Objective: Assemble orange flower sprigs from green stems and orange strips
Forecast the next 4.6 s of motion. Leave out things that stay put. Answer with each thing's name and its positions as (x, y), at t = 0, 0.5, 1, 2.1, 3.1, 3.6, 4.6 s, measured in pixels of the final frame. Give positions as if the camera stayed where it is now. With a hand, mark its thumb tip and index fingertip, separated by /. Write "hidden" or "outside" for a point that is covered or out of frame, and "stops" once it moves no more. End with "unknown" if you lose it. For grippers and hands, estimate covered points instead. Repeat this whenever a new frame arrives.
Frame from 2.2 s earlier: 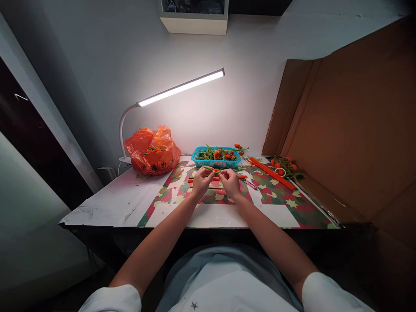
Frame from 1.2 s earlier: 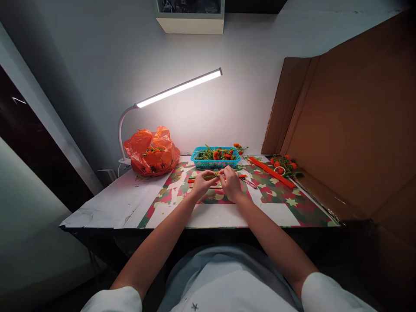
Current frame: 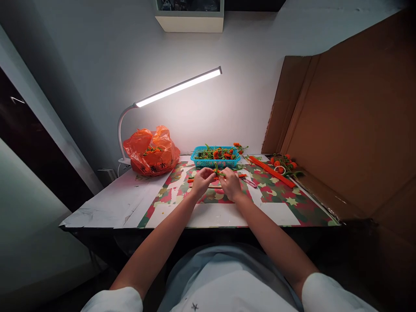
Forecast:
left hand: (217, 173)/(213, 174) (216, 173)/(214, 176) (216, 175)/(214, 177) (219, 176)/(216, 178) (216, 175)/(214, 178) (211, 166)/(210, 175) (217, 174)/(214, 179)
right hand: (220, 175)/(219, 179) (220, 175)/(218, 182) (220, 175)/(220, 181) (219, 173)/(220, 174) (222, 179)/(216, 180) (222, 175)/(217, 177) (219, 172)/(223, 171)

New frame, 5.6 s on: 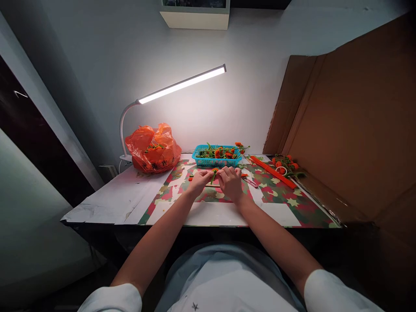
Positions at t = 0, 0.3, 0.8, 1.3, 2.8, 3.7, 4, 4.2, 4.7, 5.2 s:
left hand: (216, 172)/(211, 179) (217, 172)/(214, 178) (216, 171)/(215, 176) (217, 173)/(215, 177) (216, 175)/(210, 179) (215, 169)/(214, 174) (216, 171)/(212, 171) stops

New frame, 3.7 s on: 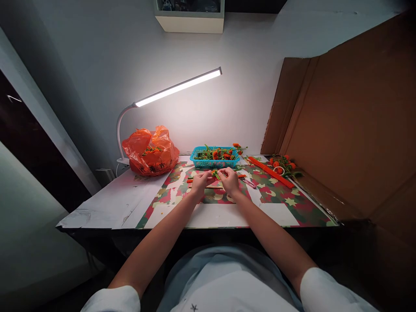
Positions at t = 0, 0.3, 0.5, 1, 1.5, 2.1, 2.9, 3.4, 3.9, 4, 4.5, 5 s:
orange flower sprig with green stem: (214, 174) (215, 175) (216, 175) (216, 176) (216, 176) (216, 177) (217, 180) (217, 181) (217, 180) (216, 182) (210, 186) (217, 179)
left hand: (213, 170)/(212, 175) (214, 172)/(211, 173) (216, 176)/(214, 173) (214, 174)/(212, 171) (214, 175)/(213, 171) (215, 174)/(213, 174) (219, 182)/(218, 181) (218, 178)/(217, 178) (217, 179)/(216, 180) (218, 181)/(216, 182) (216, 183)/(213, 185) (219, 179)/(217, 179)
right hand: (218, 172)/(217, 175) (218, 173)/(218, 176) (219, 173)/(218, 177) (213, 180)/(213, 176) (215, 178)/(214, 177) (216, 178)/(212, 177) (216, 180)/(220, 176) (215, 176)/(216, 183) (218, 181)/(217, 186) (218, 183)/(216, 187) (214, 185)/(211, 187) (218, 177)/(218, 180)

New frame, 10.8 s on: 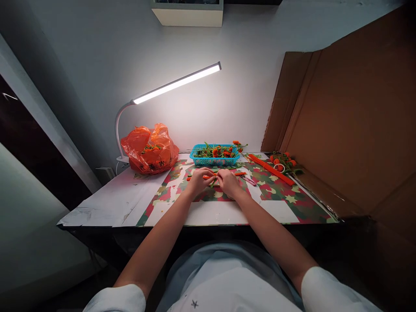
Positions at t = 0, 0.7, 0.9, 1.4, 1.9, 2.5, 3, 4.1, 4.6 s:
left hand: (217, 177)/(215, 179) (213, 169)/(212, 171) (215, 172)/(213, 173) (215, 172)/(214, 174) (210, 165)/(210, 169) (217, 175)/(211, 180) (215, 171)/(213, 175) stops
right hand: (219, 176)/(217, 180) (218, 172)/(219, 178) (218, 173)/(219, 181) (216, 175)/(219, 182) (218, 173)/(220, 179) (218, 175)/(222, 181) (213, 175)/(215, 177) (216, 172)/(216, 175) (217, 168)/(218, 177)

